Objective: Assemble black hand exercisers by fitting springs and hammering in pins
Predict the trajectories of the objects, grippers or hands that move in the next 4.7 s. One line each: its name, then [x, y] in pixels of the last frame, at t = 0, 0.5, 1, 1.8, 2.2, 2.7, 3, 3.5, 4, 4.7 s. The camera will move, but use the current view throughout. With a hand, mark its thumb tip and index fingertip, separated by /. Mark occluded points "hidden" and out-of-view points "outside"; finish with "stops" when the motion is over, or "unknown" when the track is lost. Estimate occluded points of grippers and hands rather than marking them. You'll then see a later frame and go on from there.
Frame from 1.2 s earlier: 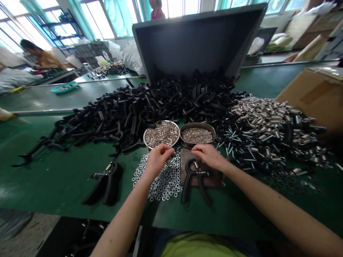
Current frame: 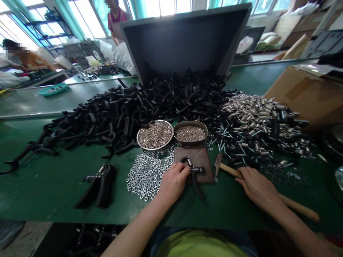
wooden-handled hammer: [260, 186] [238, 182] [237, 196] [240, 178] [240, 178] [240, 178] [240, 178] [240, 178] [269, 198] [244, 167]
left hand: [186, 173]/[189, 171] [185, 177]/[185, 165] [183, 177]/[182, 169] [202, 185]/[198, 173] [185, 149]/[187, 146] [192, 138]/[191, 138] [192, 134]/[191, 135] [193, 163]/[192, 163] [196, 168]/[195, 169] [196, 168]/[192, 167]
right hand: [238, 177]/[239, 175] [217, 168]/[210, 162] [216, 183]/[206, 170] [204, 141]/[203, 143] [190, 136]/[192, 136] [204, 142]/[201, 141] [198, 155]/[197, 157] [196, 156]/[195, 156] [241, 184]/[243, 181] [226, 158]/[218, 146]

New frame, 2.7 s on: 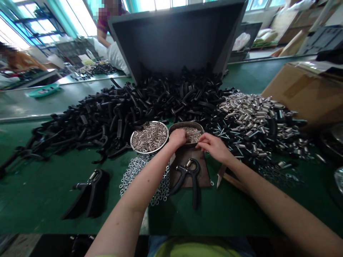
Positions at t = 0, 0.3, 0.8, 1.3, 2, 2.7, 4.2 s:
black hand exerciser: [188, 176] [188, 176] [188, 177] [191, 176] [192, 175] [189, 178] [76, 196]
wooden-handled hammer: [238, 186] [238, 186] [238, 186] [266, 204] [240, 177] [234, 208] [258, 197]
left hand: [187, 140]/[187, 140] [187, 136]/[186, 137] [188, 167]/[186, 167] [191, 172]/[190, 173] [191, 172]/[187, 171] [182, 182]/[181, 179] [107, 160]/[107, 157]
right hand: [199, 144]/[197, 143] [194, 158]/[193, 160] [191, 159]/[191, 159] [238, 187]/[240, 184] [222, 163]/[213, 149] [219, 184]/[208, 171] [247, 192]/[240, 185]

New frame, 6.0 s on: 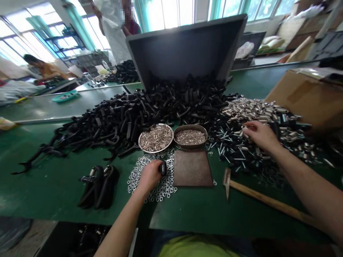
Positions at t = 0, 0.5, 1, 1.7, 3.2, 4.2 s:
black exerciser handle with socket: [162, 168] [162, 169] [156, 167] [171, 180] [197, 187] [202, 195]
steel spring: [245, 128] [246, 135] [248, 147] [210, 164] [205, 177] [207, 171]
left hand: [162, 168]/[163, 169] [162, 169]/[164, 169] [157, 168]/[158, 168] [184, 177]/[180, 173] [213, 189]/[209, 184] [201, 173]/[211, 188]
right hand: [244, 130]/[244, 127] [244, 135]/[246, 135] [247, 148]/[246, 143] [209, 167]/[208, 159] [202, 179]/[203, 177] [209, 179]/[209, 181]

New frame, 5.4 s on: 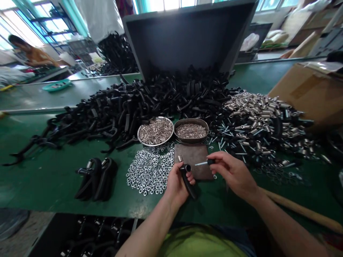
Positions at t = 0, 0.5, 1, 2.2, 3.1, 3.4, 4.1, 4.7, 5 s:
black exerciser handle with socket: [187, 180] [190, 177] [182, 170] [182, 172] [181, 172] [181, 171] [182, 164] [189, 168] [188, 168]
steel spring: [180, 159] [184, 157] [176, 154] [178, 157] [176, 157] [176, 156] [187, 153] [192, 157] [194, 159]
adjusting screw with black knob: [206, 163] [200, 169] [192, 163] [196, 169] [193, 170] [192, 169] [189, 166] hidden hidden
left hand: [184, 162]/[186, 169] [188, 163]/[189, 167] [182, 159]/[183, 160] [184, 163]/[185, 164] [180, 162]/[182, 160] [179, 161]/[181, 159] [195, 169]/[181, 158] [195, 176]/[187, 162] [194, 176]/[187, 162]
right hand: [213, 162]/[208, 158] [202, 172]/[197, 167] [194, 167]/[191, 163] [195, 169]/[193, 169] [195, 168]/[191, 163] [193, 169]/[190, 163] [189, 156]/[190, 165] [162, 129]/[162, 131] [181, 140]/[178, 140]

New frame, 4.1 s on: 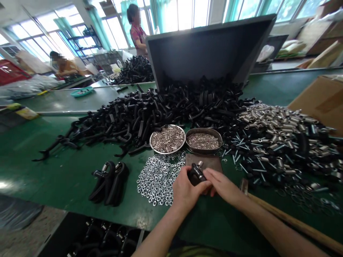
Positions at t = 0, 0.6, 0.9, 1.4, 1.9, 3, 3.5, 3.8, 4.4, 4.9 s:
wooden-handled hammer: [289, 220] [289, 220] [289, 220] [289, 220] [289, 220] [289, 220] [289, 220] [315, 227] [272, 219] [267, 210]
black exerciser handle with socket: [195, 177] [201, 181] [200, 181] [201, 182] [202, 182] [197, 185] [202, 182] stops
steel spring: [200, 165] [205, 170] [207, 172] [208, 171] [208, 171] [199, 162] [208, 170] [210, 175] hidden hidden
adjusting screw with black knob: [203, 179] hidden hidden hidden hidden [191, 170] hidden hidden hidden hidden
left hand: [209, 184]/[193, 170] [208, 191]/[199, 174] [207, 191]/[199, 175] [207, 190]/[199, 176] [209, 191]/[204, 170] [188, 166]/[198, 170] [211, 192]/[205, 171] [208, 197]/[200, 178] stops
right hand: [202, 169]/[203, 179] [175, 138]/[174, 140] [194, 151]/[190, 150] [200, 170]/[200, 175] [202, 147]/[201, 146] [206, 170]/[207, 174] [208, 175]/[208, 176] [242, 191]/[240, 183] [234, 186]/[222, 175] [235, 189]/[226, 178]

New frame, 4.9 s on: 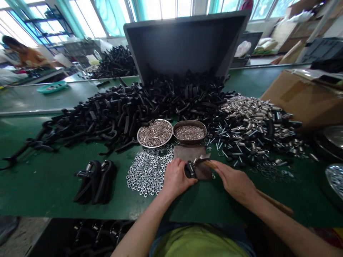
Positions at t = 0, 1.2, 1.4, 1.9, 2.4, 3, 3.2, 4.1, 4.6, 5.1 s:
wooden-handled hammer: [238, 182] [260, 189] stops
black exerciser handle with socket: [190, 171] [213, 187] [206, 182] [203, 201] [201, 192] [197, 195] [196, 189] [194, 182] stops
steel spring: hidden [210, 161] [203, 160] [196, 165] [189, 164] [192, 172] [192, 164] [188, 162] stops
adjusting screw with black knob: hidden hidden hidden [213, 183] [202, 177] hidden hidden [198, 168] stops
black hooked exerciser handle: hidden [113, 129] [125, 143] [182, 173] [179, 172] [182, 178] [184, 170] [179, 177] [179, 177] [182, 162]
left hand: [195, 181]/[188, 167] [114, 127]/[115, 127] [122, 130]/[126, 133] [205, 188]/[188, 169] [195, 182]/[177, 153] [196, 191]/[185, 162] [198, 182]/[188, 158] [154, 134]/[153, 136] [177, 159]/[176, 161] [185, 167]/[185, 170]
right hand: [217, 171]/[210, 163] [208, 167]/[204, 169] [205, 166]/[200, 166] [200, 174]/[196, 177] [198, 166]/[191, 174] [189, 172]/[189, 175] [189, 166]/[191, 170] [162, 138]/[162, 137] [173, 134]/[170, 135] [188, 154]/[183, 154]

